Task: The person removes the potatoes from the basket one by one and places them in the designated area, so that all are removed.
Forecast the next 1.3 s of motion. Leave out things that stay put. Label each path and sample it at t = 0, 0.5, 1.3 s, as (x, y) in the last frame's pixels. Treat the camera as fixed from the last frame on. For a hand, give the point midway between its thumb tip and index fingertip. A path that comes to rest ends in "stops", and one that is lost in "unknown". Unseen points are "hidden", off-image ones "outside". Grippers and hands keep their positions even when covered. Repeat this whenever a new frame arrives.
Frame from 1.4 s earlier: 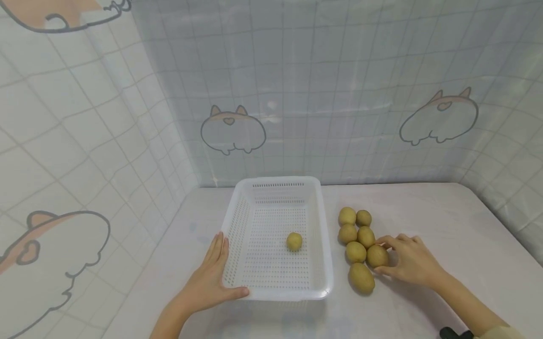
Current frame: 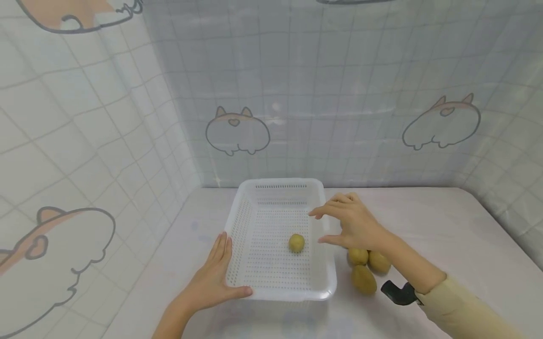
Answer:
right hand: (309, 230) (289, 231) (258, 226)

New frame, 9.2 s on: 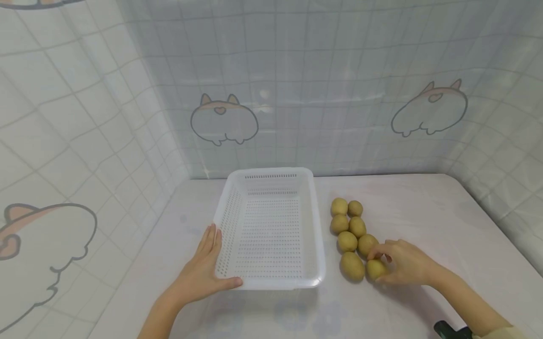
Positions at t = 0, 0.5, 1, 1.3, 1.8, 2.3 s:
right hand: (369, 274) (366, 275) (367, 276) (366, 270) (335, 219) (318, 191)

